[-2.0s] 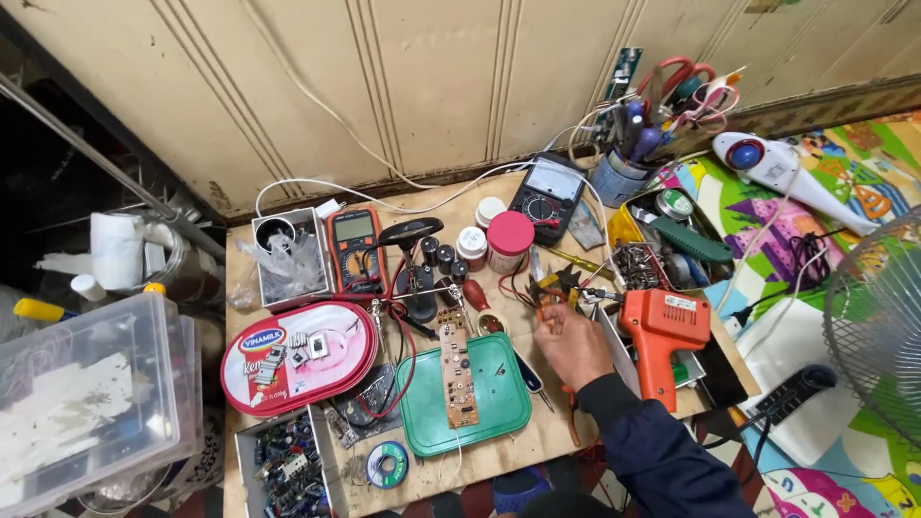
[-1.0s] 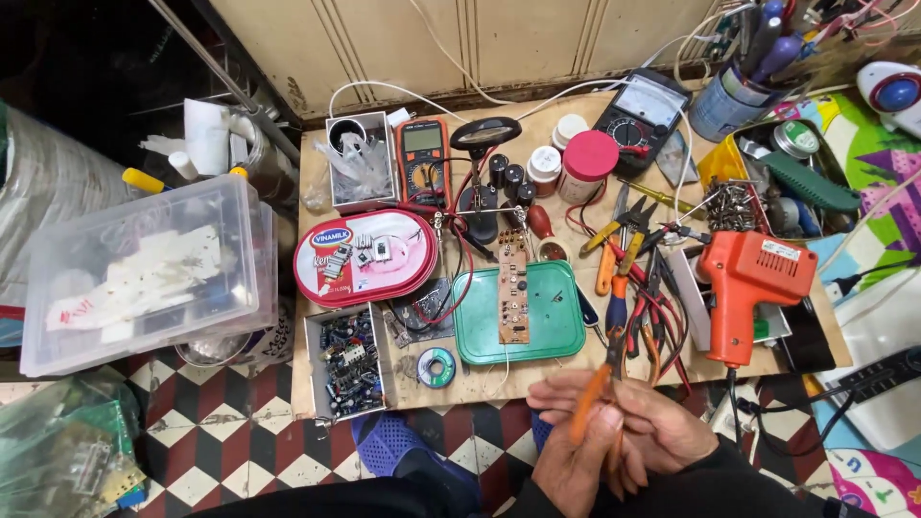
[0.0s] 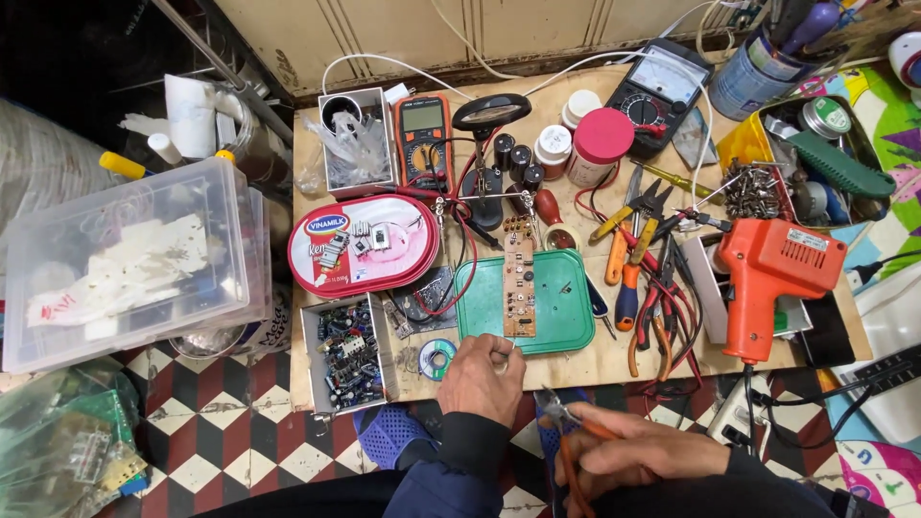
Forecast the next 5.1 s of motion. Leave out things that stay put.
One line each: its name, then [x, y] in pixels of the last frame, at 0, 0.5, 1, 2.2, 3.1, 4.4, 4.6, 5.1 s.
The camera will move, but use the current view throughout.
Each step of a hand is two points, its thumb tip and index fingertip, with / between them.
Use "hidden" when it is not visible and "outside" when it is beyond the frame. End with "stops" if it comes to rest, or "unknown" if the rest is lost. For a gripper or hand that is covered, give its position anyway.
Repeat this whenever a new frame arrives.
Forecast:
orange-handled wire cutters: [566, 435] [548, 380] [540, 374] stops
right hand: [585, 453]/[543, 412] [541, 377]/[531, 397] [527, 362]/[535, 393] [527, 363]/[534, 395] [528, 364]/[542, 397] [528, 361]/[542, 390] [529, 362]/[542, 390] [528, 363]/[544, 404]

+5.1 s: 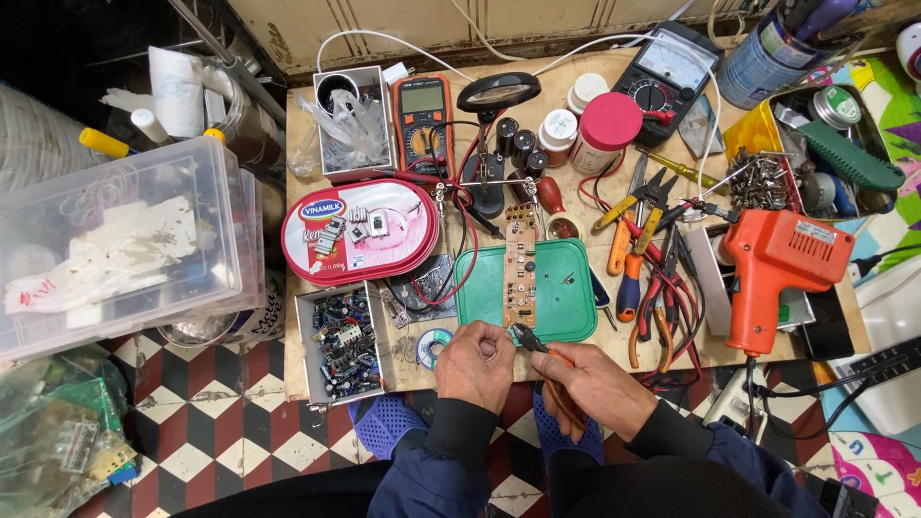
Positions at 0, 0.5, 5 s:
right hand: [530, 355]/[545, 396] [533, 356]/[547, 393] outside

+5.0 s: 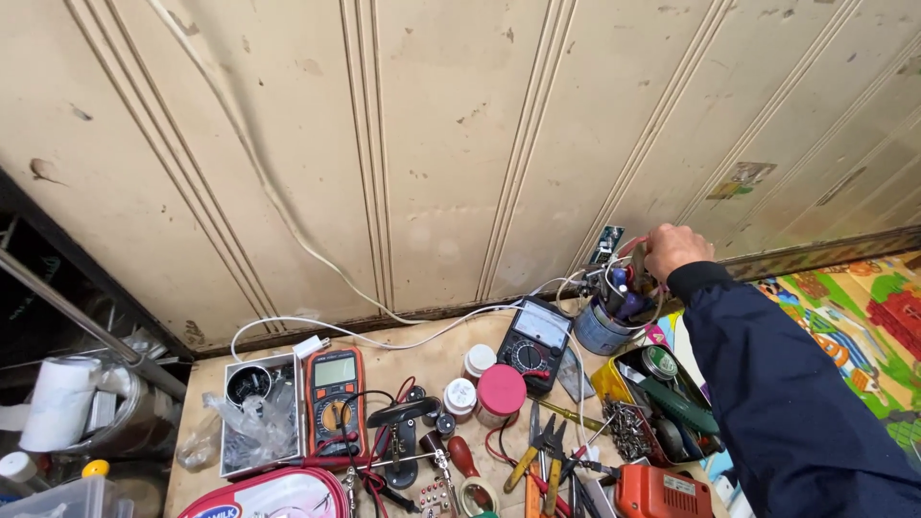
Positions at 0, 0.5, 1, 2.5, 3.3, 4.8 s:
right hand: [652, 253]/[655, 253] outside/[550, 465] outside outside outside outside

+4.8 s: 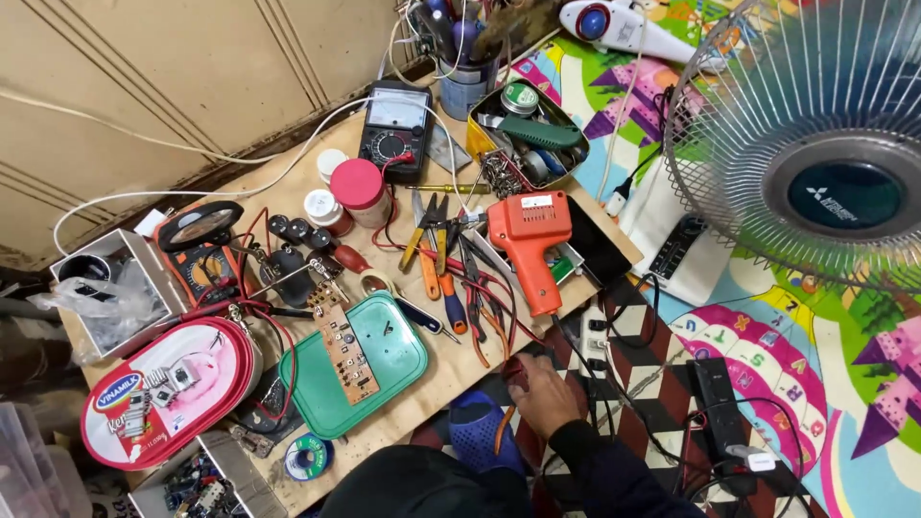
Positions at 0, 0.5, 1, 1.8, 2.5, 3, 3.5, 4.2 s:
red test probe: [458, 269] [455, 270] [457, 278] [355, 370] [347, 450] [349, 442] [358, 434] [361, 433]
black test probe: hidden [464, 264] [463, 264] [322, 376] [399, 423] [387, 418] [368, 412] [365, 415]
right hand: [511, 388]/[518, 358] [514, 387]/[507, 407] [497, 413]/[487, 437] [379, 427]/[394, 426] [359, 425]/[373, 398] [362, 429]/[372, 391] [364, 420]/[358, 389] [364, 424]/[359, 389]

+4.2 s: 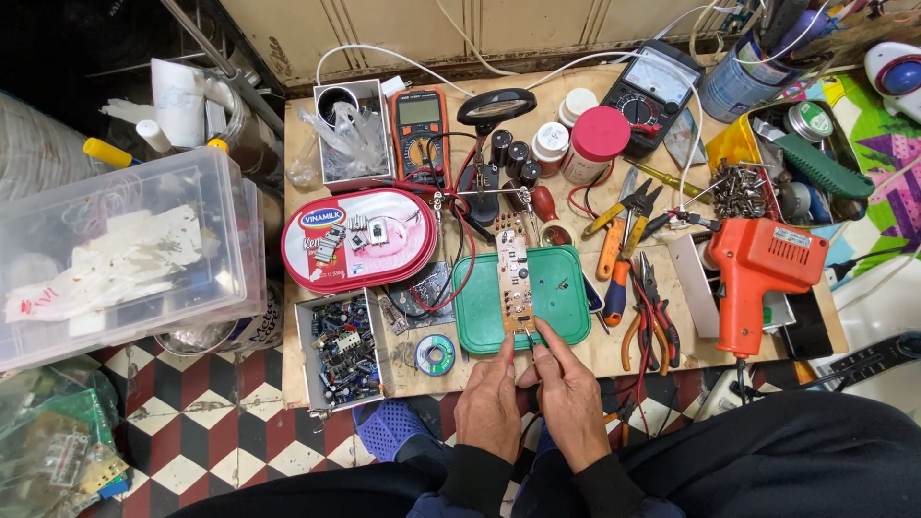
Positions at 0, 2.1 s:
left hand: [508, 371]/[508, 335] [549, 378]/[517, 333]
right hand: [540, 350]/[537, 317] [553, 357]/[552, 353]

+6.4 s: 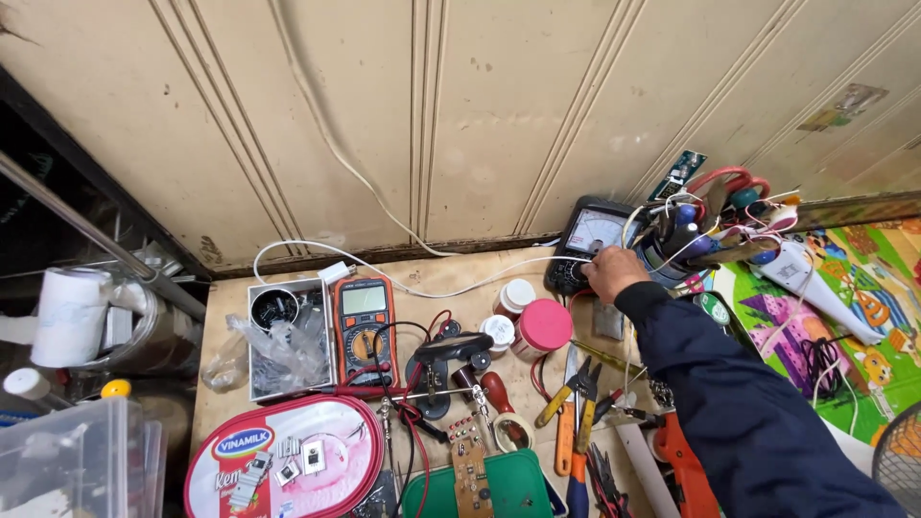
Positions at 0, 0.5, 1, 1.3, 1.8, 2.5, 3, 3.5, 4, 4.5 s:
right hand: [586, 264]/[602, 281] [622, 517]/[600, 500] outside outside outside outside outside outside outside outside

